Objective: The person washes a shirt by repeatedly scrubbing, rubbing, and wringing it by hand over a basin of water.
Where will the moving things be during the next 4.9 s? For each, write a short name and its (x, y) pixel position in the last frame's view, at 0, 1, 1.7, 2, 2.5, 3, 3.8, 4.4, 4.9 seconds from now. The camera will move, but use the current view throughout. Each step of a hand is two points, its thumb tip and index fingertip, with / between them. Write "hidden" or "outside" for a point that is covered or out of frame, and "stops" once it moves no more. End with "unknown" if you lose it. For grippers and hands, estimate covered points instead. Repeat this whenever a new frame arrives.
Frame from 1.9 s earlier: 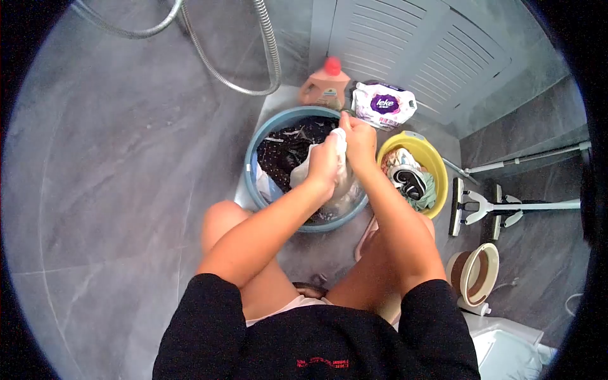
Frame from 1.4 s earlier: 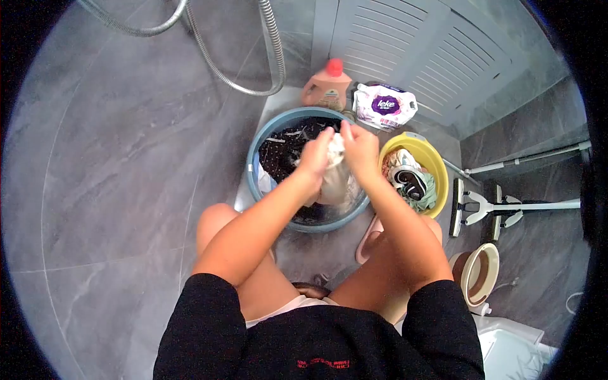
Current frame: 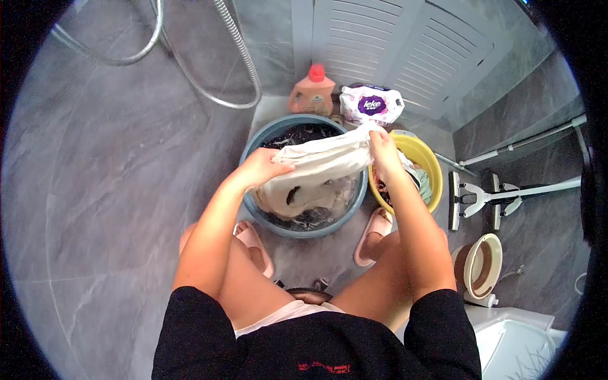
white wet shirt: (315, 169) (323, 170) (329, 180) (315, 196) (312, 181) (304, 206) (307, 205) (319, 186) (304, 202)
left hand: (294, 166)/(292, 159) (308, 135)/(320, 138) (315, 147)/(330, 152) (311, 145)/(328, 151) (306, 137)/(316, 150) (304, 136)/(309, 148) (305, 137)/(318, 147) (309, 142)/(322, 150) (298, 140)/(306, 150)
right hand: (370, 128)/(363, 126) (326, 132)/(324, 125) (325, 128)/(328, 137) (318, 134)/(320, 141) (322, 138)/(329, 142) (288, 154)/(300, 162) (307, 149)/(317, 158) (317, 128)/(320, 143) (299, 148)/(307, 159)

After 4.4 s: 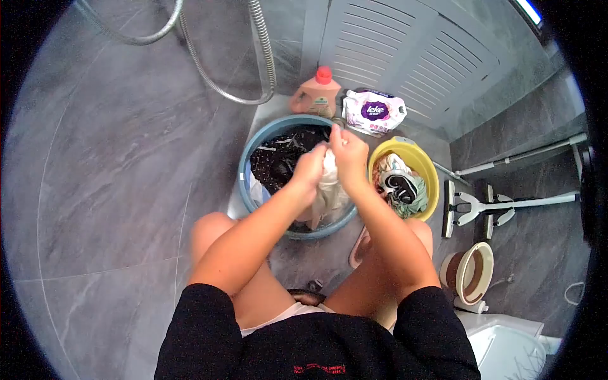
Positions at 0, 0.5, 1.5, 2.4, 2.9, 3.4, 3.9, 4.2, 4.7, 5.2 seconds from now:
white wet shirt: (328, 188) (313, 204) (311, 209) (307, 177) (324, 185) (302, 169) (299, 190) (329, 192) (301, 194) (321, 208)
left hand: (320, 143)/(333, 152) (308, 141)/(316, 151) (310, 147)/(323, 154) (299, 143)/(308, 162) (330, 149)/(333, 148) (292, 125)/(303, 122) (301, 157)/(304, 153) (316, 200)/(312, 194) (300, 187)/(318, 187) (314, 189)/(329, 188)
right hand: (331, 130)/(332, 146) (314, 149)/(320, 160) (313, 158)/(322, 167) (285, 197)/(301, 206) (340, 125)/(339, 140) (318, 205)/(313, 178) (335, 205)/(331, 198) (368, 157)/(361, 153) (296, 195)/(304, 199) (320, 175)/(325, 182)

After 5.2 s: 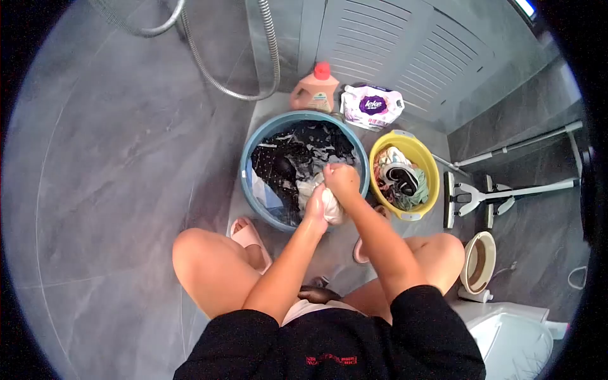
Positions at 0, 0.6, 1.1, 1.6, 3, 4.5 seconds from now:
white wet shirt: (327, 201) (331, 177) (320, 206) (322, 205) (335, 193) (314, 195)
left hand: (319, 183)/(333, 181) (312, 179)/(317, 177) (306, 183)/(323, 183) (307, 186)/(321, 185) (300, 181)/(310, 186) (300, 178)/(310, 183)
right hand: (325, 168)/(329, 176) (360, 164)/(355, 154) (311, 182)/(321, 185) (319, 181)/(323, 180) (311, 202)/(314, 200) (289, 218)/(298, 221)

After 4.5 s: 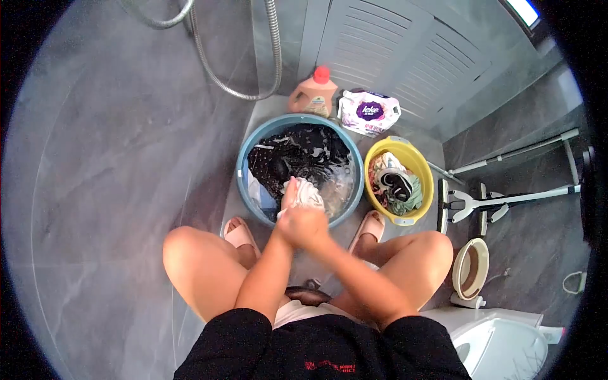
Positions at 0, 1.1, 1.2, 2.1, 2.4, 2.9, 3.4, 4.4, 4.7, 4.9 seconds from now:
white wet shirt: (309, 195) (320, 195) (307, 199) (316, 190) (331, 190) (319, 164) (350, 180) (300, 151) (330, 174) (333, 168)
left hand: (296, 178)/(306, 184) (311, 174)/(322, 171) (305, 174)/(315, 175) (305, 176)/(312, 184) (315, 174)/(323, 171) (271, 151)/(271, 151) (344, 158)/(335, 135) (261, 115)/(258, 114) (327, 162)/(329, 125) (316, 153)/(311, 148)
right hand: (284, 217)/(293, 220) (322, 166)/(327, 170) (307, 189)/(314, 189) (296, 205)/(304, 206) (347, 149)/(352, 154) (361, 134)/(354, 132) (349, 139)/(336, 135) (348, 134)/(348, 135) (329, 139)/(327, 131) (342, 138)/(340, 130)

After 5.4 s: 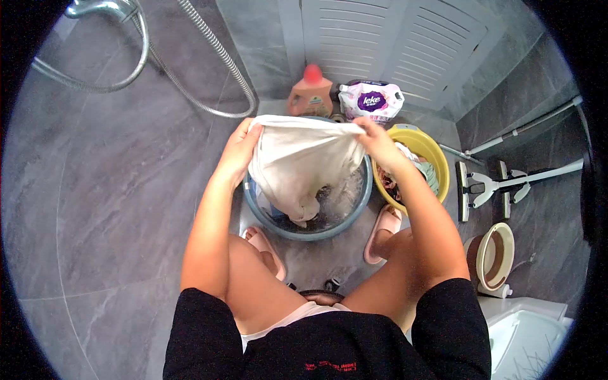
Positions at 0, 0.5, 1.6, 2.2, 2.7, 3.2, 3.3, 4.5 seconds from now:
white wet shirt: (302, 161) (318, 163) (321, 174) (301, 171) (315, 160) (321, 188) (325, 181) (319, 176)
left hand: (260, 123)/(269, 125) (301, 131)/(301, 126) (313, 142)/(322, 146) (278, 121)/(299, 125) (313, 158)/(319, 158) (318, 142)/(322, 148) (316, 144)/(323, 149) (312, 145)/(322, 150)
right hand: (354, 137)/(349, 132) (355, 108)/(336, 111) (311, 126)/(315, 134) (307, 153)/(309, 135) (347, 128)/(341, 118) (307, 129)/(315, 139) (310, 126)/(317, 137) (313, 113)/(321, 123)

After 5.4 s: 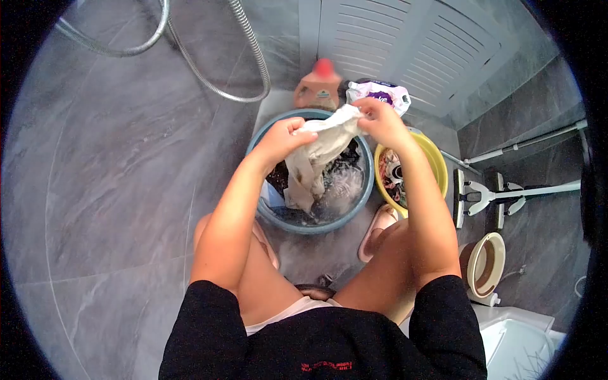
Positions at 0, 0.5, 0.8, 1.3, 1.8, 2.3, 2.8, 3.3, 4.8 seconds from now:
white wet shirt: (318, 152) (328, 139) (322, 185) (330, 160) (320, 172) (309, 172) (308, 183) (309, 178) (330, 157)
left hand: (318, 136)/(311, 138) (310, 108)/(324, 110) (307, 120)/(322, 126) (328, 121)/(341, 126) (287, 168)/(283, 164) (310, 174)/(303, 155) (309, 176)/(305, 164) (300, 163)/(283, 153) (316, 119)/(328, 126)
right hand: (360, 123)/(354, 106) (359, 93)/(346, 94) (305, 130)/(317, 137) (345, 104)/(347, 112) (348, 138)/(357, 147) (325, 166)/(330, 147) (321, 162)/(323, 151) (336, 164)/(337, 158) (341, 109)/(346, 120)

